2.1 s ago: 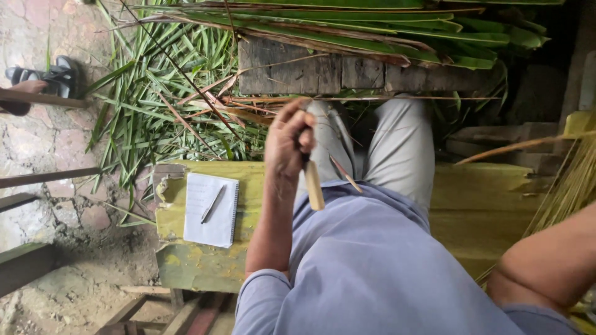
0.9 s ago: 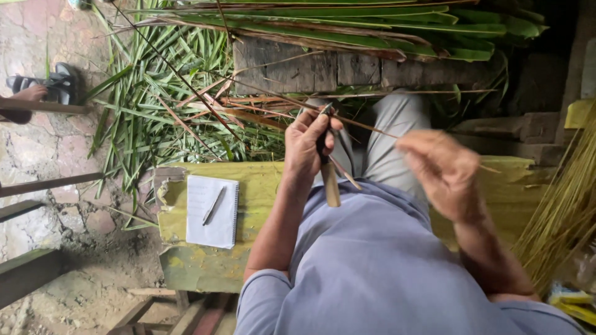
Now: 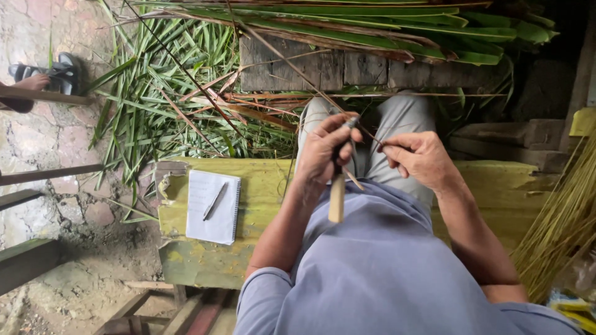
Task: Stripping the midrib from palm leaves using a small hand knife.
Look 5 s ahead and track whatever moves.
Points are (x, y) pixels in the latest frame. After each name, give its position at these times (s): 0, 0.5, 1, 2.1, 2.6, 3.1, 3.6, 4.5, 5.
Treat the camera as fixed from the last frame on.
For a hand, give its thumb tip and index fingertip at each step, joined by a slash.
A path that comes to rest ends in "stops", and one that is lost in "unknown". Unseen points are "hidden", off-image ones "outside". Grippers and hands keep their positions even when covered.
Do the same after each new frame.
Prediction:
small knife with wooden handle: (338, 174) (349, 182) (338, 175) (292, 153) (332, 174) (341, 177) (334, 177) (296, 152) (344, 183)
thin brown palm midrib: (312, 85) (312, 72) (313, 78) (317, 107) (327, 74) (309, 78) (309, 74) (316, 105) (320, 76)
left hand: (346, 128)/(347, 115) (361, 137)/(363, 122) (349, 130)/(350, 113) (283, 95)/(274, 82) (340, 124)/(338, 106) (350, 129)/(351, 113) (344, 127)/(347, 108) (289, 96)/(289, 79) (357, 137)/(360, 119)
right hand: (387, 151)/(381, 147) (385, 141)/(380, 139) (386, 145)/(383, 143) (402, 163)/(398, 160) (400, 144)/(395, 138) (387, 149)/(386, 142) (390, 146)/(387, 143) (402, 166)/(400, 159) (399, 150)/(399, 146)

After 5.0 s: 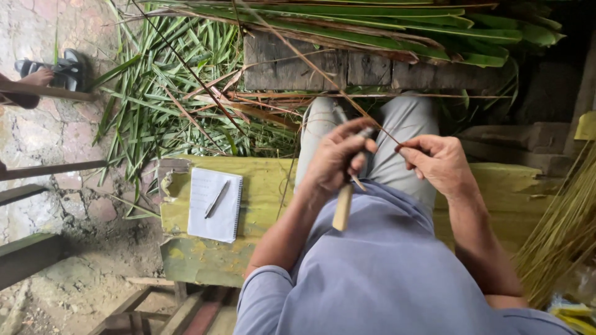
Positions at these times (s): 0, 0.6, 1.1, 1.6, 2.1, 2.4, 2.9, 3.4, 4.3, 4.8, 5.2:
small knife with wooden handle: (347, 184) (329, 165) (348, 178) (304, 150) (352, 181) (329, 163) (351, 183) (318, 156) (357, 186) (334, 165) (315, 156)
thin brown palm midrib: (325, 77) (328, 92) (324, 81) (326, 104) (325, 81) (327, 90) (333, 84) (334, 108) (355, 102) (350, 107) (358, 121)
left hand: (361, 138)/(364, 120) (333, 116)/(332, 100) (361, 133)/(365, 116) (299, 94)/(299, 78) (367, 136)/(370, 120) (333, 111)/(333, 95) (369, 136)/(371, 117) (317, 104)/(323, 93) (373, 141)/(377, 127) (338, 113)/(337, 95) (313, 105)/(312, 89)
right hand: (404, 152)/(403, 148) (400, 164)/(399, 159) (402, 154)/(400, 152) (409, 169)/(407, 165) (401, 154)/(400, 149) (403, 164)/(401, 158) (408, 157)/(405, 156) (428, 183)/(421, 181) (395, 145)/(394, 144) (401, 162)/(398, 157) (413, 165)/(408, 159)

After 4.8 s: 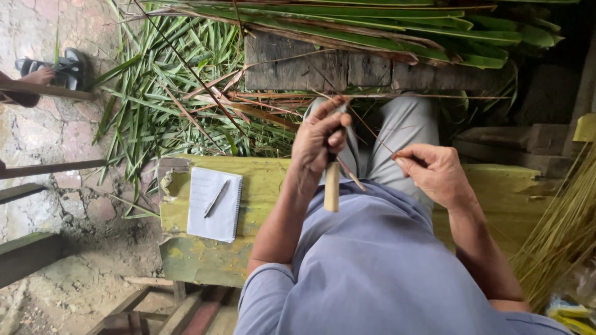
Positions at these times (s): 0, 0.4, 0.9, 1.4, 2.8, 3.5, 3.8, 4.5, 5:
small knife with wooden handle: (333, 165) (315, 156) (350, 183) (343, 174) (352, 183) (347, 174) (301, 147) (337, 166) (337, 173)
thin brown palm midrib: (350, 108) (358, 121) (362, 114) (363, 114) (365, 124) (369, 127) (382, 148) (368, 128) (363, 111)
left hand: (338, 114)/(337, 96) (313, 106)/(312, 89) (365, 139)/(368, 122) (354, 126)/(355, 107) (364, 138)/(368, 123) (353, 125)/(354, 110) (289, 96)/(283, 77) (335, 113)/(337, 103) (342, 123)/(343, 104)
right hand: (401, 163)/(398, 157) (412, 165)/(407, 160) (398, 152)/(395, 147) (400, 153)/(397, 149) (402, 158)/(401, 157) (404, 162)/(404, 158) (429, 181)/(423, 174) (412, 169)/(407, 163) (419, 159)/(413, 157)

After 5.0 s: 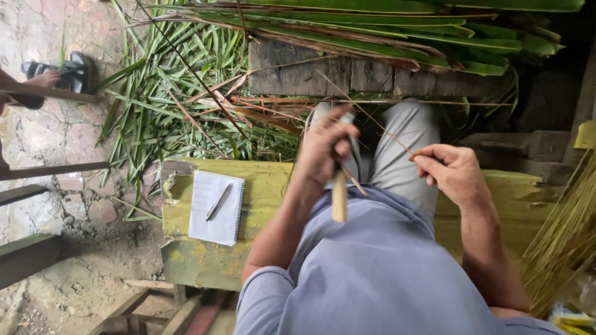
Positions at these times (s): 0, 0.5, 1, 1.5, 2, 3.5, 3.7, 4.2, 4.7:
small knife with wooden handle: (339, 174) (340, 170) (322, 156) (351, 188) (315, 159) (140, 214) (187, 189) (292, 134) (311, 162)
thin brown palm midrib: (365, 113) (371, 129) (364, 129) (358, 103) (365, 133) hidden hidden hidden hidden
dry brown leaf strip: (397, 101) (397, 101) (397, 101) (397, 101) (397, 101) (397, 101) (397, 101) (397, 101) (331, 123)
left hand: (344, 125)/(345, 106) (343, 117)/(346, 104) (319, 106)/(318, 92) (367, 141)/(368, 118) (314, 107)/(312, 89) (80, 186)/(84, 188) (160, 145)/(146, 128) (276, 87)/(275, 81) (325, 129)/(329, 120)
right hand: (420, 161)/(414, 159) (416, 169)/(409, 166) (416, 176)/(410, 171) (407, 150)/(403, 150) (412, 168)/(410, 164) (472, 19)/(471, 16) (537, 44)/(558, 28) (404, 83)/(400, 74) (341, 136)/(340, 140)

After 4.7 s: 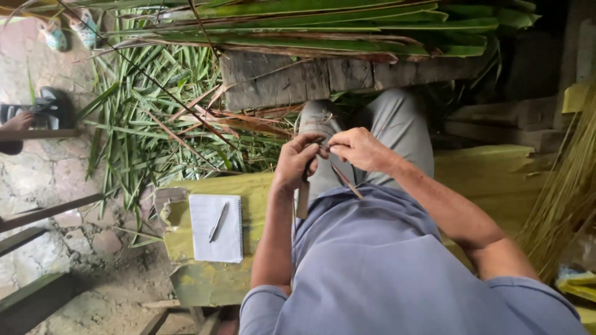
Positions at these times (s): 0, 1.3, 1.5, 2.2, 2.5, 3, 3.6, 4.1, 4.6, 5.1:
small knife with wooden handle: (305, 181) (266, 185) (298, 182) (335, 177) (334, 176) (335, 178) (296, 168) (340, 176) (342, 173) (233, 150)
green palm leaflet: hidden (314, 42) (320, 51) (283, 67) (286, 68) (272, 75) (263, 103) (333, 120) (392, 147) (556, 172)
dry brown leaf strip: (321, 144) (279, 166) stops
left hand: (315, 145)/(319, 136) (265, 136)/(268, 129) (298, 134)/(300, 124) (340, 128)/(343, 120) (340, 124)/(343, 118) (344, 132)/(339, 115) (289, 119)/(286, 110) (343, 133)/(343, 121) (337, 126)/(331, 119) (195, 124)/(194, 127)
right hand: (333, 152)/(333, 156) (415, 77)/(408, 80) (392, 101)/(385, 95) (359, 122)/(353, 127) (359, 125)/(351, 126) (359, 130)/(353, 129) (414, 156)/(401, 155) (374, 143)/(369, 143) (383, 145)/(375, 143) (524, 150)/(516, 109)

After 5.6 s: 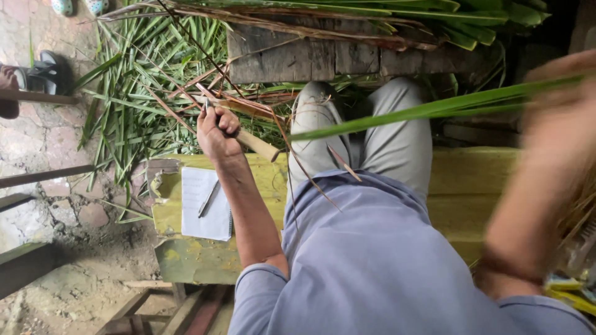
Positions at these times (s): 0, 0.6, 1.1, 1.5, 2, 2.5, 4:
small knife with wooden handle: (244, 137) (282, 148) (339, 165) (339, 165) (313, 150) (329, 155) (264, 147)
green palm leaflet: (447, 105) (354, 105) (339, 101) (334, 98) (342, 123) (357, 127) (397, 113)
left hand: (209, 107)/(208, 108) (261, 108)/(254, 102) (348, 128)/(343, 115) (347, 126)/(345, 116) (315, 109)/(301, 97) (326, 114)/(318, 98) (230, 106)/(231, 109)
right hand: outside/(573, 50) (374, 107)/(371, 99) (362, 121)/(358, 123) (361, 122)/(357, 123) (375, 146)/(364, 143) (366, 135)/(360, 137) (391, 118)/(381, 110)

